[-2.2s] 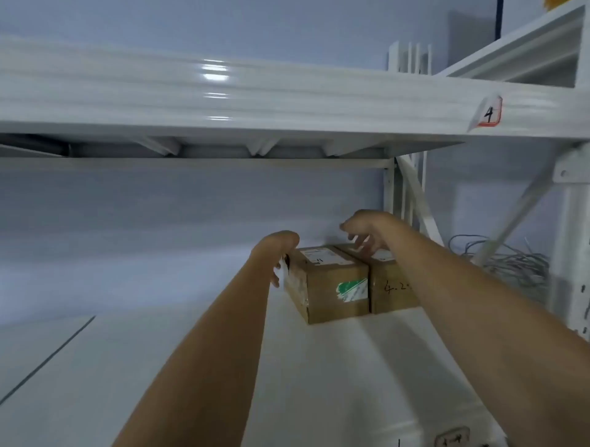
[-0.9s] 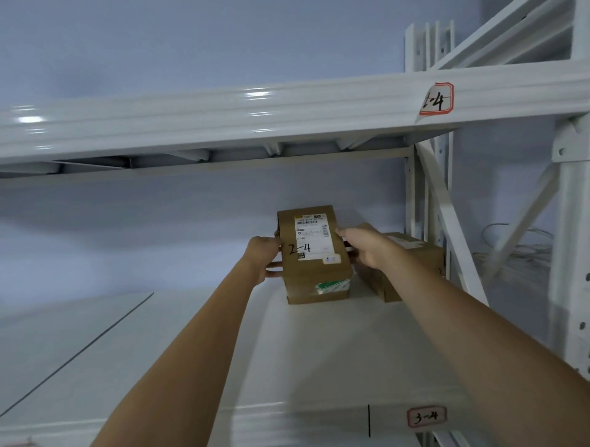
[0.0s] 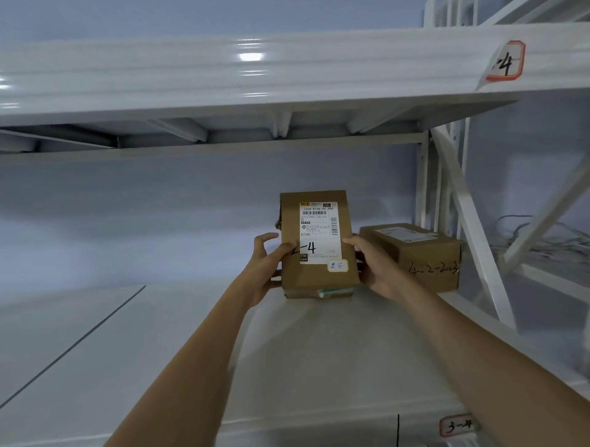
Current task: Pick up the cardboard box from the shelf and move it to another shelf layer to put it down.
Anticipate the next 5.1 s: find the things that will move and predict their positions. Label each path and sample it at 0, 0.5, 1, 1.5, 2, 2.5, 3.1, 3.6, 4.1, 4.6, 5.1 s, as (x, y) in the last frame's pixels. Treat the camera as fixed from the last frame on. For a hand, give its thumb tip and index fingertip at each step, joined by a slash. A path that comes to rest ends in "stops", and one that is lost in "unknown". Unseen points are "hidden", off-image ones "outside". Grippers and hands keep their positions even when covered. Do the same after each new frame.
cardboard box marked 2-4 with green tape: (317, 243) (321, 245) (321, 241) (320, 244) (320, 240) (249, 243) outside outside outside outside outside
left hand: (296, 241)/(283, 237) (299, 241)/(301, 244) (293, 233)/(301, 238) (292, 233)/(296, 242) (292, 229)/(299, 245) (214, 228)/(229, 246) outside outside outside outside outside
right hand: (342, 241)/(335, 244) (342, 230)/(330, 238) (346, 226)/(333, 228) (349, 226)/(334, 232) (347, 228)/(330, 238) (277, 222)/(260, 237) outside outside outside outside outside

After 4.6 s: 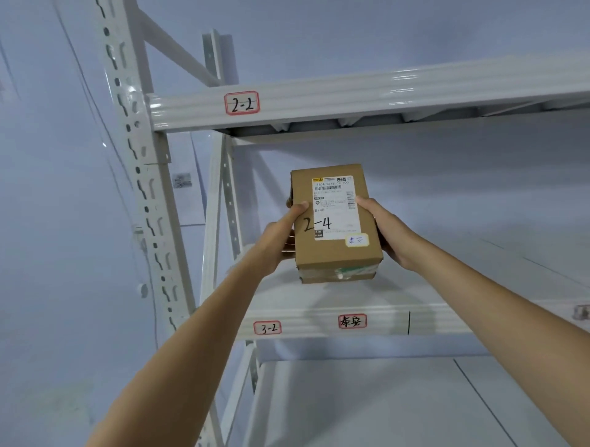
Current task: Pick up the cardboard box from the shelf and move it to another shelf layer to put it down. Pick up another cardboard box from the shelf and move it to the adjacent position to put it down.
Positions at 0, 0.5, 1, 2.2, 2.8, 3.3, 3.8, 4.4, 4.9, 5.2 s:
cardboard box marked 2-4 with green tape: (335, 223) (340, 223) (343, 246) (343, 249) (343, 249) hidden hidden hidden hidden hidden
left hand: (307, 206)/(312, 225) (314, 221)/(318, 228) (320, 248)/(308, 232) (277, 192)/(272, 190) outside/(582, 238) outside outside outside outside outside
right hand: (357, 198)/(344, 212) (369, 216)/(357, 219) (374, 250)/(363, 231) (420, 225)/(430, 208) outside outside outside outside outside outside

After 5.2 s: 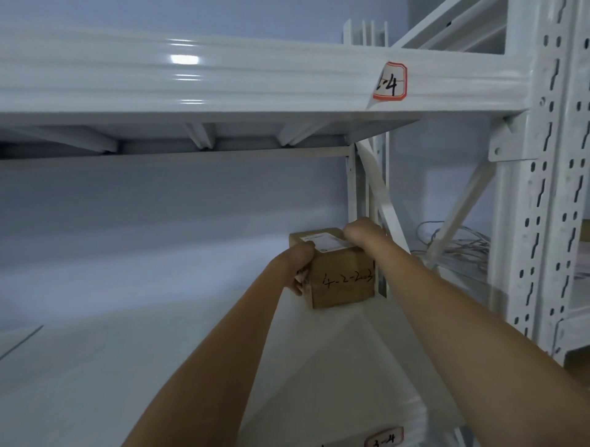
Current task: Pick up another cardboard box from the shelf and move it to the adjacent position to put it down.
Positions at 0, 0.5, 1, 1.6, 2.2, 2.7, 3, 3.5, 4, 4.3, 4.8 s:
cardboard box marked 4-2-2-3: (333, 267) (295, 255) (274, 261) (278, 268) (279, 272) (279, 273) (279, 270) (236, 282) (79, 329) outside outside
left hand: (312, 247)/(308, 260) (258, 241)/(264, 249) (244, 252)/(230, 250) (239, 265)/(248, 268) (238, 267)/(246, 269) (238, 268)/(245, 270) (237, 263)/(246, 268) (170, 281)/(187, 284) outside outside outside
right hand: (350, 233)/(349, 241) (316, 221)/(305, 235) (296, 235)/(283, 251) (296, 252)/(285, 258) (299, 258)/(289, 263) (299, 259)/(289, 264) (296, 257)/(287, 266) (251, 272)/(243, 278) (91, 325)/(76, 327) outside outside

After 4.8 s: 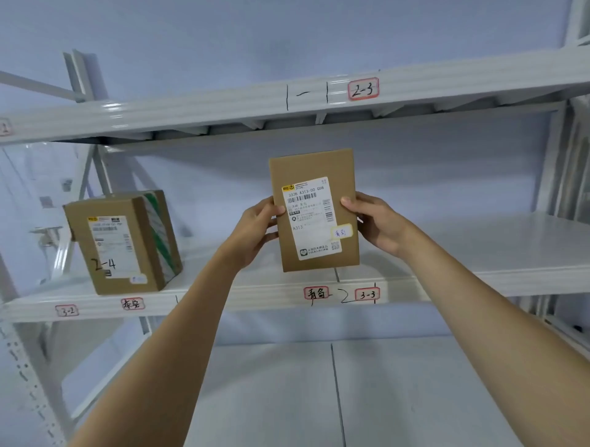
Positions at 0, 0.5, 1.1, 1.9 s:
cardboard box marked 4-2-2-3: (314, 210) (307, 219) (308, 232) (309, 231)
left hand: (280, 208)/(292, 202) (274, 218)/(285, 209) (279, 232)/(284, 218) (280, 235)/(282, 221)
right hand: (340, 202)/(330, 197) (330, 211)/(323, 204) (326, 227)/(323, 218) (327, 233)/(326, 217)

